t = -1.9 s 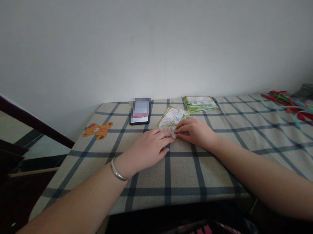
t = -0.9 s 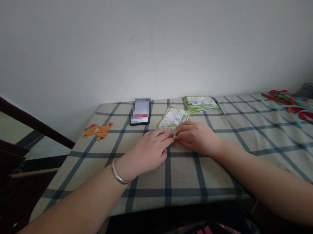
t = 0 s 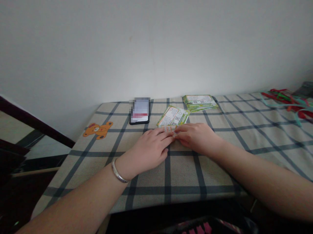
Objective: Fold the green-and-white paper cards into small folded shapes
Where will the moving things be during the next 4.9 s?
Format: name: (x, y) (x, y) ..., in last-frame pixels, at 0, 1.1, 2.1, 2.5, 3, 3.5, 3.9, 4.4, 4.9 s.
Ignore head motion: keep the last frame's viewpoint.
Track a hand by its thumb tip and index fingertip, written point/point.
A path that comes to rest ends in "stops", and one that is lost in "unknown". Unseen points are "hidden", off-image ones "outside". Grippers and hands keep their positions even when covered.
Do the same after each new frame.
green-and-white folded paper card: (171, 131) (175, 132) (175, 131) (175, 132) (173, 133) (171, 136) (172, 137) (171, 138) (169, 138)
left hand: (168, 147)/(176, 138) (168, 148)/(175, 140) (167, 146)/(175, 140) (167, 146)/(174, 140) (163, 140)/(167, 137) (164, 138)/(167, 133) (164, 142)/(170, 134) (167, 142)/(171, 134) (165, 141)/(170, 138)
right hand: (181, 138)/(178, 138) (188, 130)/(188, 133) (181, 129)/(177, 123) (180, 131)/(177, 126) (182, 132)/(182, 134) (178, 140)/(176, 141) (180, 135)/(173, 129) (177, 138)/(173, 135) (176, 141)/(174, 141)

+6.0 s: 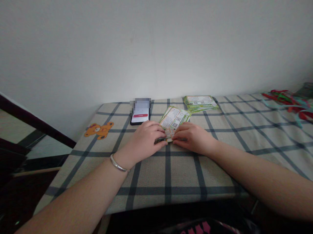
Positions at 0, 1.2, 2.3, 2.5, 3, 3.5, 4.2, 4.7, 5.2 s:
left hand: (168, 143)/(167, 138) (166, 138)/(164, 139) (167, 137)/(163, 139) (167, 135)/(163, 137) (165, 135)/(165, 133) (167, 137)/(167, 135) (167, 138)/(164, 140) (166, 136)/(165, 137) (166, 135)/(164, 137)
right hand: (174, 142)/(174, 142) (175, 135)/(176, 137) (184, 135)/(187, 137) (177, 136)/(177, 134) (171, 134)/(173, 135) (171, 133)/(173, 134) (181, 134)/(181, 135) (180, 133)/(181, 135) (173, 134)/(175, 136)

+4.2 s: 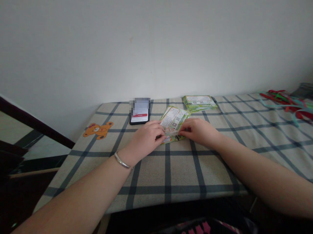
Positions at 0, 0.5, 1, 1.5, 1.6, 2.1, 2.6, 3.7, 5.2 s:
left hand: (166, 138)/(164, 140) (166, 135)/(164, 137) (166, 135)/(164, 137) (165, 135)/(167, 133) (165, 136)/(168, 134) (166, 138)/(169, 139) (165, 140)/(170, 139) (162, 139)/(170, 133) (163, 141)/(160, 142)
right hand: (180, 133)/(181, 135) (180, 133)/(180, 134) (172, 134)/(174, 135) (173, 133)/(173, 133) (174, 133)/(173, 134) (174, 132)/(174, 132) (183, 134)/(178, 135) (185, 134)/(183, 136) (183, 134)/(184, 137)

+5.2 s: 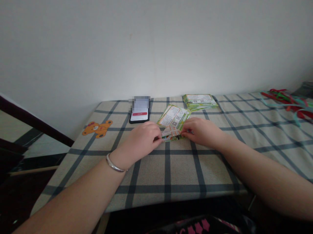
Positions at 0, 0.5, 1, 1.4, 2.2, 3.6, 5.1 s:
left hand: (163, 140)/(160, 141) (167, 135)/(163, 137) (166, 133)/(165, 132) (162, 132)/(164, 123) (164, 135)/(166, 136) (163, 144)/(169, 143) (166, 144)/(171, 143)
right hand: (183, 133)/(184, 136) (181, 132)/(180, 135) (182, 133)/(181, 134) (177, 133)/(177, 135) (179, 131)/(179, 133) (178, 133)/(177, 135) (177, 132)/(173, 132)

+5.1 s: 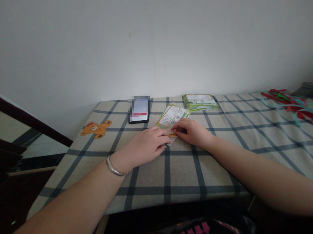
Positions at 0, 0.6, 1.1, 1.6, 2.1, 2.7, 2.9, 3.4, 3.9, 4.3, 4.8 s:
left hand: (166, 145)/(171, 144) (165, 142)/(168, 138) (162, 140)/(164, 140) (164, 136)/(168, 137) (162, 133)/(166, 134) (163, 139)/(167, 130) (163, 138)/(167, 132) (161, 137)/(168, 135) (164, 142)/(165, 136) (166, 138)/(167, 138) (166, 137)/(165, 136)
right hand: (177, 132)/(173, 132) (177, 137)/(174, 136) (175, 135)/(176, 135) (178, 132)/(169, 124) (175, 130)/(174, 132) (178, 128)/(176, 128) (178, 130)/(175, 128) (179, 133)/(176, 130) (178, 139)/(175, 136) (176, 139)/(176, 138) (176, 134)/(177, 136)

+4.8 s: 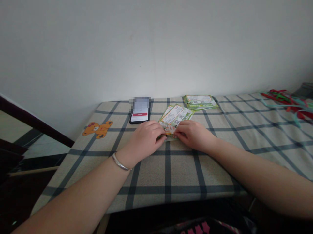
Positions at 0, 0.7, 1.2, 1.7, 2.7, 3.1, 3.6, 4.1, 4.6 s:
green-and-white folded paper card: (170, 131) (169, 132) (168, 131) (169, 135) (171, 137) (172, 137) (173, 135) stops
left hand: (166, 137)/(165, 137) (167, 134)/(164, 135) (167, 134)/(165, 131) (166, 136)/(166, 135) (166, 137)/(171, 138) (167, 139)/(170, 139) (167, 140)/(170, 141) (165, 141)/(170, 141) (163, 142)/(166, 142)
right hand: (176, 134)/(177, 137) (174, 131)/(174, 133) (174, 131)/(174, 133) (174, 132)/(176, 134) (174, 131)/(173, 133) (178, 135)/(173, 137) (182, 135)/(180, 138) (190, 132)/(188, 135) (191, 131)/(187, 134)

